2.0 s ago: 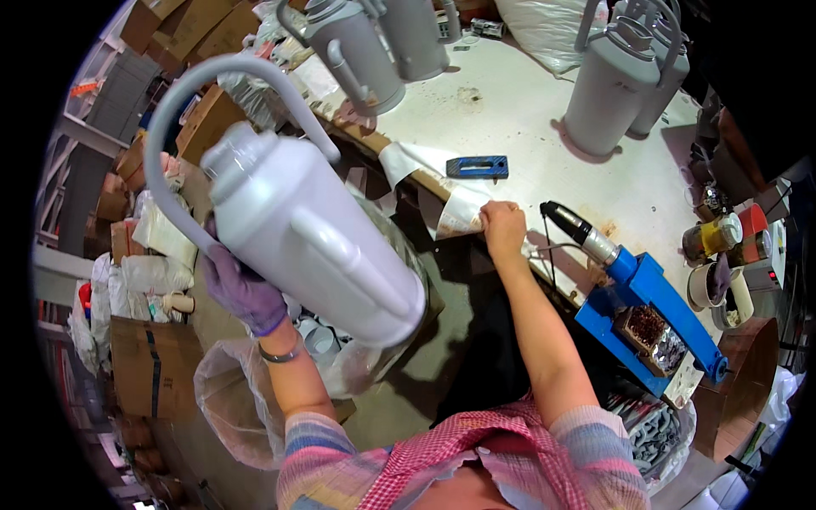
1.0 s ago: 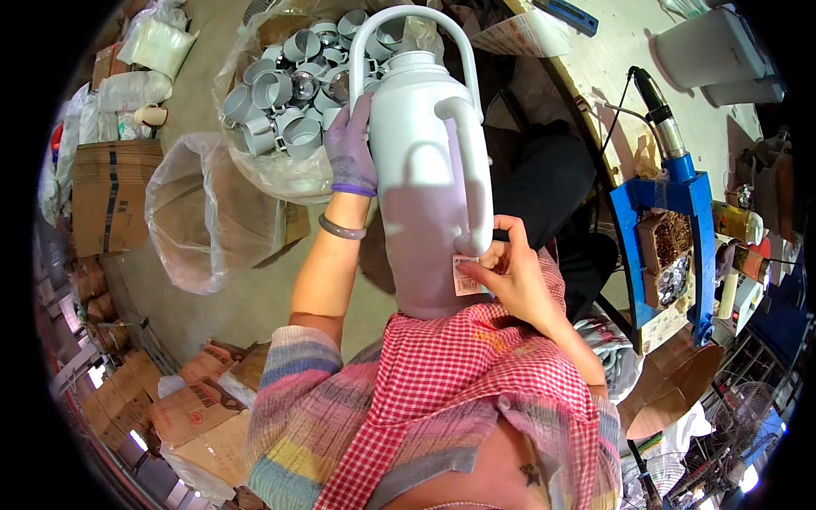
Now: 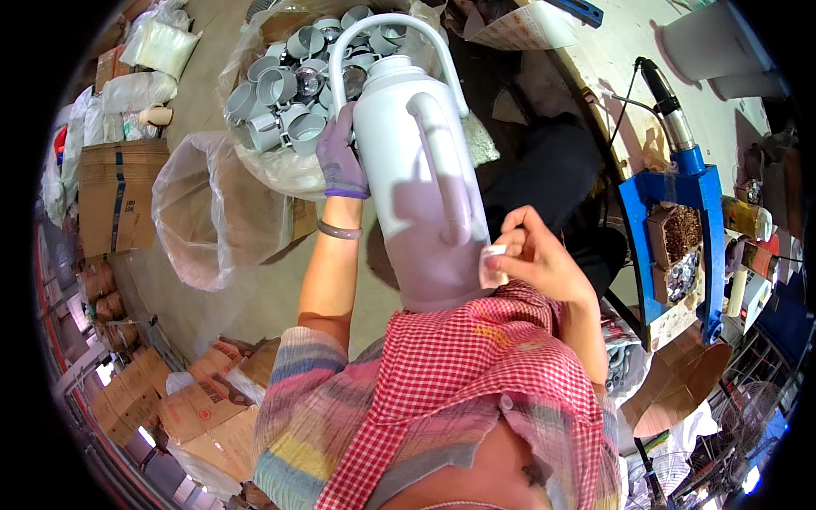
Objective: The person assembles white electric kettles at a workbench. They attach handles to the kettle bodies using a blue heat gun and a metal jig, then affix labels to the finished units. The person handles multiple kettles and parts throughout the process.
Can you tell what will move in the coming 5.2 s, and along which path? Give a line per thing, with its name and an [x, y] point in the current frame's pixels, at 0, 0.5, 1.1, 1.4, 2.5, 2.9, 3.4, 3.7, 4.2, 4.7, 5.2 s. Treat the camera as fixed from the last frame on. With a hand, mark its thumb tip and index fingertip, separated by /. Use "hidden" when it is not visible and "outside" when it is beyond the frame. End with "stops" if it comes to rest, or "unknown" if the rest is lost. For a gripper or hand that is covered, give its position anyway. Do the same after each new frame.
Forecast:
white kettle with side handle: [421, 185] [420, 184] [418, 184] [419, 186] [415, 186] [410, 186] [408, 184] outside outside stops
small printed label: [492, 265] [460, 265] [456, 266] [459, 269] [452, 267] [450, 268] [441, 268] [458, 35] hidden hidden hidden
left hand: [347, 109]/[360, 104] [346, 108]/[362, 104] [356, 115]/[360, 104] [355, 125]/[360, 107] [366, 128]/[356, 108] [366, 130]/[356, 112] [328, 122]/[329, 105] outside unknown
right hand: [488, 259]/[501, 230] [462, 257]/[486, 231] [455, 260]/[476, 224] [459, 261]/[482, 231] [450, 258]/[471, 227] [449, 261]/[475, 221] [479, 289]/[506, 194] [572, 154]/[593, 105] [662, 7]/outside outside [700, 152]/[698, 123]

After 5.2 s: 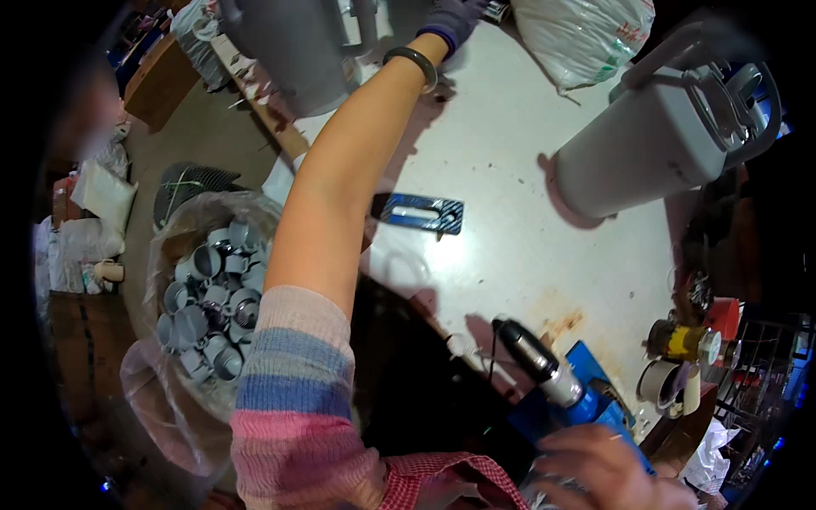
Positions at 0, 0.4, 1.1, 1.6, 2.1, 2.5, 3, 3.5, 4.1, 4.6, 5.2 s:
white kettle with side handle: [354, 7] [296, 426] [269, 426] [282, 442] [293, 448] [288, 454] [286, 459] [266, 451] [399, 9] [392, 30] [392, 30]
white kettle body: [637, 150] [637, 150] [637, 150] [637, 150] [637, 150] [637, 150] [637, 150] [637, 150] [637, 150] [707, 152] [581, 442]
small printed label: hidden hidden hidden hidden [363, 497] [348, 487] [348, 486] [330, 499] hidden hidden hidden
right hand: [543, 481]/[544, 455] [373, 315]/[381, 284] [384, 252]/[385, 240] [375, 273]/[375, 270] [375, 498]/[372, 492] [349, 487]/[343, 466] [344, 480]/[344, 461] [372, 482]/[330, 452] unknown

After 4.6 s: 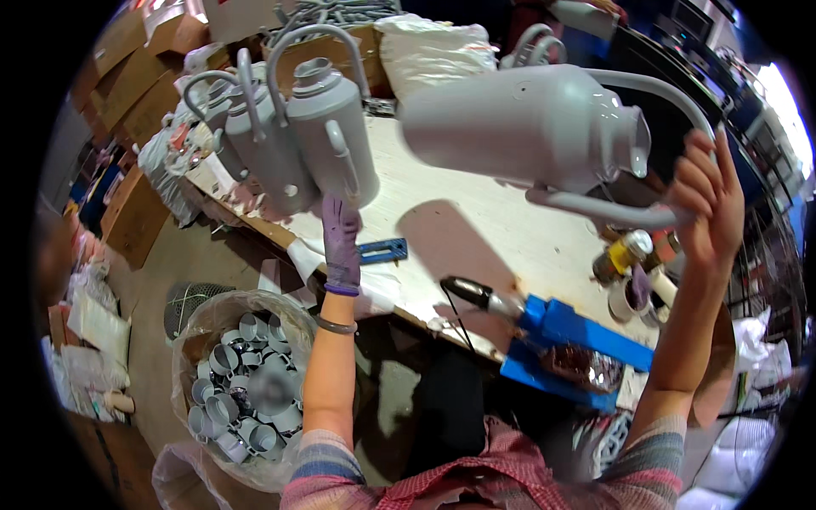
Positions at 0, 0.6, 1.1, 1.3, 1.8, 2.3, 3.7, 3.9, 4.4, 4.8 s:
white kettle body: [516, 125] [584, 376] [661, 438] [669, 440] [649, 427] [638, 427] [632, 434] [631, 434] [639, 387] [569, 340]
left hand: [337, 195]/[336, 186] [478, 418]/[494, 395] [565, 352]/[561, 337] [564, 350]/[557, 339] [669, 360]/[668, 353] [665, 363]/[668, 350] [665, 362]/[677, 354] [668, 365]/[678, 358] [650, 374]/[648, 366] [593, 338]/[580, 335]
right hand: [715, 135]/[708, 153] [724, 458]/[721, 409] [675, 495]/[673, 479] [679, 492]/[678, 477] [683, 476]/[682, 461] [673, 484]/[674, 470] [677, 490]/[679, 475] [681, 484]/[682, 472] [714, 421]/[713, 403] [682, 380]/[679, 358]

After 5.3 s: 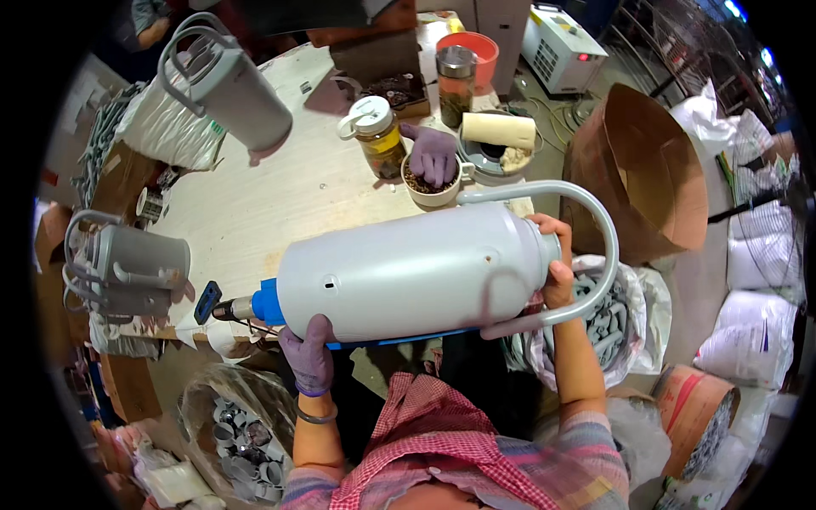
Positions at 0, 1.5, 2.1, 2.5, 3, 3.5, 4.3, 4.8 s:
white kettle body: [411, 272] [398, 257] [407, 271] [399, 284] [381, 296] [381, 294] [457, 304] [549, 293]
gray plastic side handle: hidden [627, 362] [696, 272] [381, 195] [371, 244] [364, 234] [492, 236] [621, 280]
left hand: [311, 313]/[317, 304] [296, 300]/[290, 278] [315, 297]/[314, 281] [325, 298]/[326, 285] [330, 300]/[330, 290] [336, 302]/[334, 289] [362, 312]/[357, 301] [363, 296]/[358, 294]
right hand: [555, 264]/[537, 223] [605, 364]/[617, 357] [671, 303]/[677, 266] [333, 197]/[379, 201] [316, 269]/[384, 246] [328, 257]/[389, 237] [427, 233]/[459, 211] [602, 260]/[614, 264]

